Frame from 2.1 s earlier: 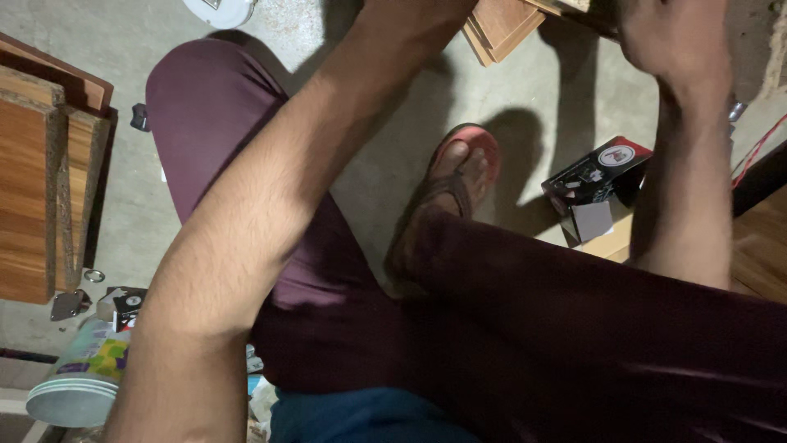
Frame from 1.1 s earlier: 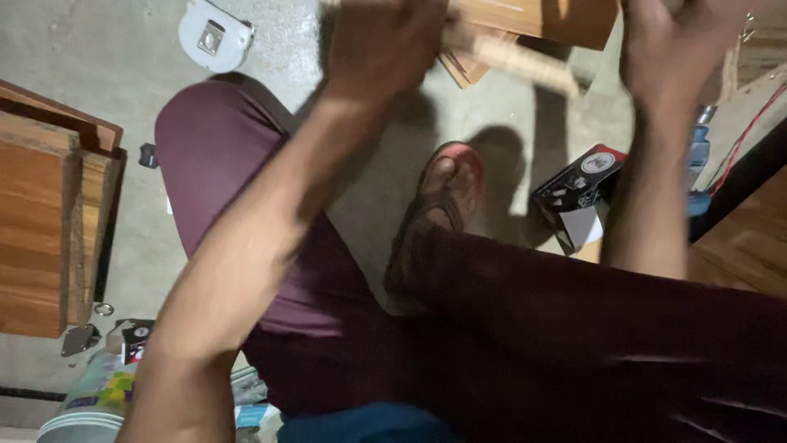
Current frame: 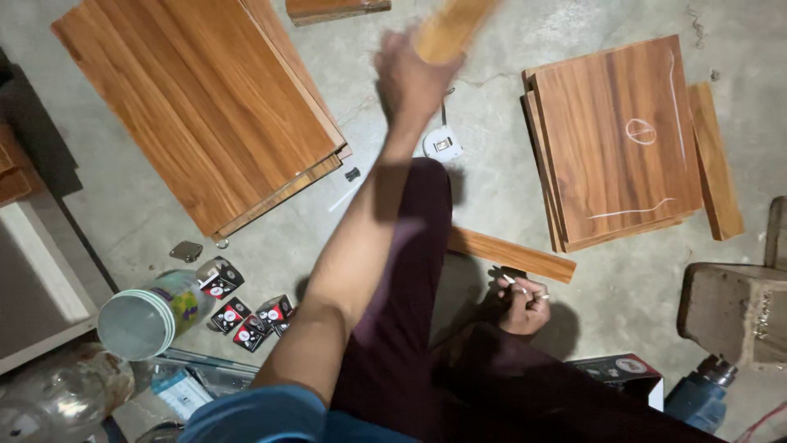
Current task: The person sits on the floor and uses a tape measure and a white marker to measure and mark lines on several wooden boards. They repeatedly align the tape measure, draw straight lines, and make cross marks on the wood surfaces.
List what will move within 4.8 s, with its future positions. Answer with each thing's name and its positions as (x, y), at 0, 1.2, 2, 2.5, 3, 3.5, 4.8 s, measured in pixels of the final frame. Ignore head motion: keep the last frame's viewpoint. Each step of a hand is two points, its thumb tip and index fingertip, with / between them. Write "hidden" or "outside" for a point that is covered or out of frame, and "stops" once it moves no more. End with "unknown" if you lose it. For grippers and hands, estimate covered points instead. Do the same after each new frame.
pale wooden strip: (457, 25) outside stops
orange-brown wooden strip: (507, 253) (551, 245) (610, 199) (504, 32) (472, 62) stops
tan wooden straightedge strip: (714, 160) (714, 160) (714, 160) (714, 160) (714, 160) (714, 160) outside
reddish-brown marked board: (615, 138) (615, 138) (615, 138) (615, 138) (617, 145) (633, 177) (647, 198)
light brown marked board: (544, 166) hidden hidden hidden (675, 245) (651, 259) (654, 282)
short white marking pencil: (516, 285) (583, 307) (638, 326) (653, 275) (677, 277) (743, 282) outside
left hand: (464, 64)/(426, 32) (509, 249)/(524, 227) (577, 223)/(588, 197) (597, 41)/outside (593, 126)/(567, 96) (583, 242)/(559, 228) (560, 239)/(544, 215)
right hand: (516, 270)/(519, 267) (572, 289)/(573, 280) (636, 310)/(643, 302) (622, 257)/(670, 262) (658, 261)/(691, 265) (730, 267)/(751, 268) outside

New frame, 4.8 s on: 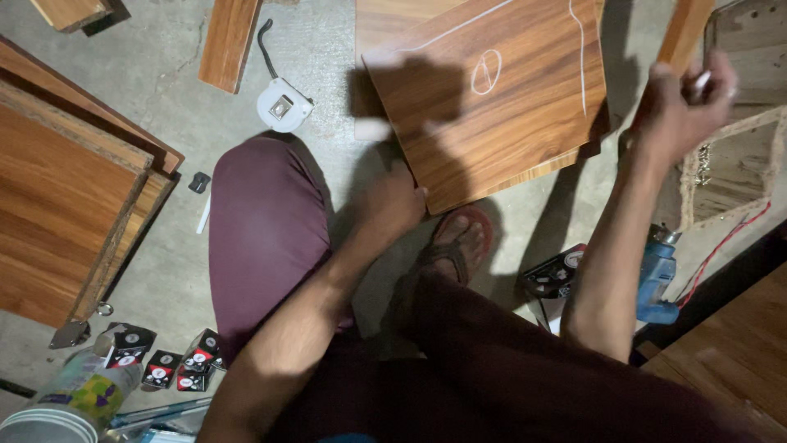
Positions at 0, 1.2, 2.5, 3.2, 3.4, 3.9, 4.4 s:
tan wooden straightedge strip: (684, 34) (401, 146) (420, 126) (424, 116) (424, 116) (428, 118) (431, 127)
reddish-brown marked board: (489, 98) (530, 118) stops
light brown marked board: (541, 170) (560, 164) stops
short white marking pencil: (701, 81) (444, 182) (434, 82) (450, 149) (457, 153) (474, 164) (490, 175)
left hand: (424, 187)/(398, 170) (412, 150)/(371, 107) (416, 141)/(373, 99) (414, 142)/(374, 102) (415, 144)/(375, 103) (416, 145)/(376, 105) (435, 148)/(383, 124)
right hand: (660, 74)/(707, 55) (414, 194)/(445, 155) (431, 85)/(434, 75) (457, 159)/(455, 147) (461, 187)/(465, 182) (433, 116)/(435, 108) (491, 178)/(493, 173)

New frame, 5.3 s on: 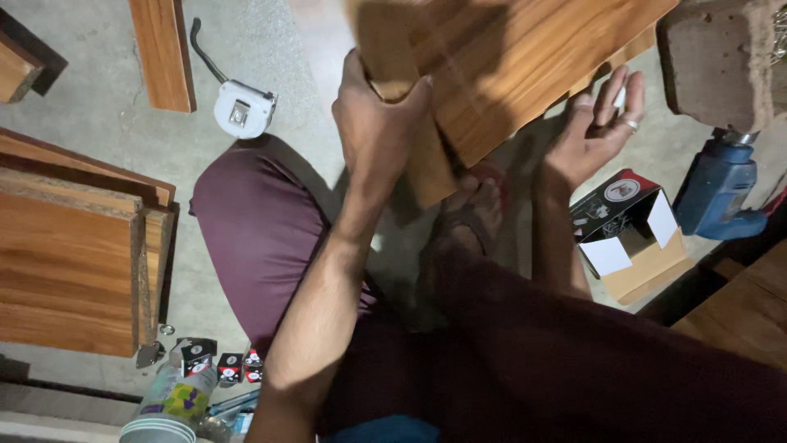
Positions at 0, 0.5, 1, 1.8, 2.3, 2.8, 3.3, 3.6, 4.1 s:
tan wooden straightedge strip: (396, 92) (354, 92) (382, 50) (172, 44) (230, 0) (267, 15) (333, 57) (348, 64) (376, 84)
reddish-brown marked board: (523, 55) (526, 46) (546, 30) (348, 33) stops
light brown marked board: (621, 59) (431, 103) (446, 118) (535, 64) (550, 16) (478, 55) (479, 15) (475, 28) (518, 56)
short white marking pencil: (620, 97) (619, 92) (614, 74) (629, 77) hidden hidden hidden outside (502, 92)
left hand: (427, 80)/(383, 57) (379, 75)/(356, 53) outside outside (257, 2)/outside outside (327, 9)/(331, 4) (357, 52)/(358, 48) (379, 86)/(350, 66)
right hand: (582, 102)/(633, 76) (579, 89)/(637, 74) (556, 73)/(629, 56) (614, 63)/(624, 47) (742, 94)/(765, 56) outside outside outside (469, 107)/(497, 74)

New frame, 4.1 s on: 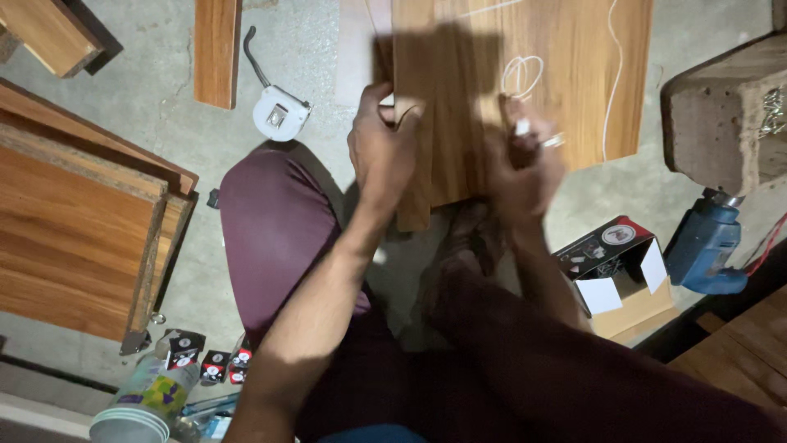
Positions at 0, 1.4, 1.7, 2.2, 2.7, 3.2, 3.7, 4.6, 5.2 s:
tan wooden straightedge strip: (413, 105) (435, 104) (433, 102) (434, 102) (439, 109) (443, 113) (445, 117) stops
light brown marked board: (529, 80) (529, 80) (529, 80) (529, 80) (529, 80) (529, 80) (529, 80) (529, 80) (520, 106)
short white marking pencil: (521, 127) (459, 135) (462, 132) (455, 131) (459, 129) (486, 127) (490, 117) (476, 107) (641, 64)
left hand: (417, 107)/(392, 87) (432, 121)/(392, 65) (435, 122)/(397, 65) (442, 120)/(398, 64) (436, 123)/(395, 66) (437, 123)/(397, 64) (441, 125)/(403, 67) (444, 125)/(406, 69) (447, 120)/(407, 70)
right hand: (491, 137)/(518, 111) (416, 154)/(460, 116) (417, 148)/(466, 112) (413, 149)/(459, 113) (419, 153)/(463, 112) (467, 131)/(480, 111) (486, 119)/(493, 106) (472, 106)/(476, 97) (612, 65)/(641, 54)

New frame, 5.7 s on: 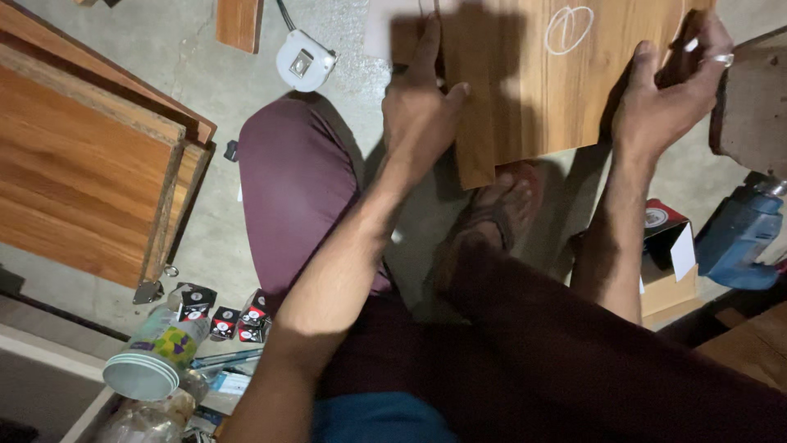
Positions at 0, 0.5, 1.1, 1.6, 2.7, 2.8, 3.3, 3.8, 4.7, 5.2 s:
tan wooden straightedge strip: (470, 84) (466, 82) (460, 82) (480, 70) (477, 48) (476, 47) (487, 52) (490, 60) outside (329, 59)
light brown marked board: (559, 71) (595, 72) (595, 72) (595, 72) (595, 72) (595, 72) (595, 72) (595, 72) (580, 44) (619, 24)
short white marking pencil: (691, 46) (487, 128) (486, 129) (539, 37) (507, 113) (507, 120) (511, 5) (510, 143) (509, 89) (541, 78)
left hand: (459, 88)/(423, 18) (456, 84)/(420, 15) (466, 86)/(422, 15) (468, 74)/outside (463, 87)/(426, 15) (463, 87)/(426, 15) (474, 86)/(438, 11) (472, 87)/(434, 16) (356, 67)/(304, 9) (327, 57)/(284, 11)
right hand: (642, 58)/(695, 18) (445, 157)/(496, 102) (444, 154)/(491, 101) (541, 48)/(555, 17) (508, 121)/(511, 112) (510, 133)/(510, 122) (507, 12)/(508, 3) (511, 157)/(507, 141) (443, 145)/(502, 80) (489, 103)/(547, 53)

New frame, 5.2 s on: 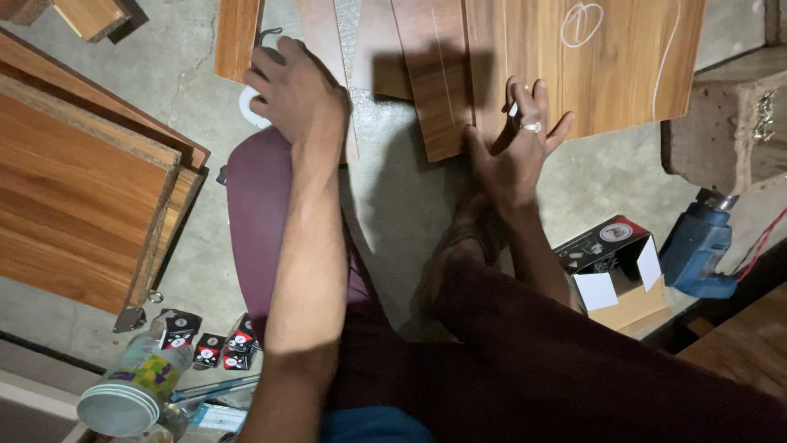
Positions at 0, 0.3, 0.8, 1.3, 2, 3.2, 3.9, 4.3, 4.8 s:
light brown marked board: (578, 64) (576, 63) (573, 56) (570, 56) (554, 71) stops
white and blue tape measure: (253, 107) (246, 107) (369, 41) (383, 69) (439, 190) (480, 222) (486, 246) (488, 250) (493, 256)
short white marking pencil: (513, 110) (509, 108) (513, 131) (518, 126) (480, 176) (485, 100) (432, 89) (428, 81) (428, 77)
left hand: (320, 90)/(282, 50) (303, 95)/(258, 61) (397, 41)/outside (401, 37)/outside (450, 176)/(429, 166) (464, 181)/(481, 196) (470, 210)/(486, 212) (471, 221)/(482, 216) (475, 232)/(476, 222)
right hand: (468, 132)/(517, 88) (469, 126)/(511, 83) (466, 150)/(524, 105) (476, 146)/(522, 103) (458, 185)/(464, 166) (483, 104)/(489, 96) (433, 87)/(437, 83) (431, 84)/(435, 80) (430, 80)/(435, 77)

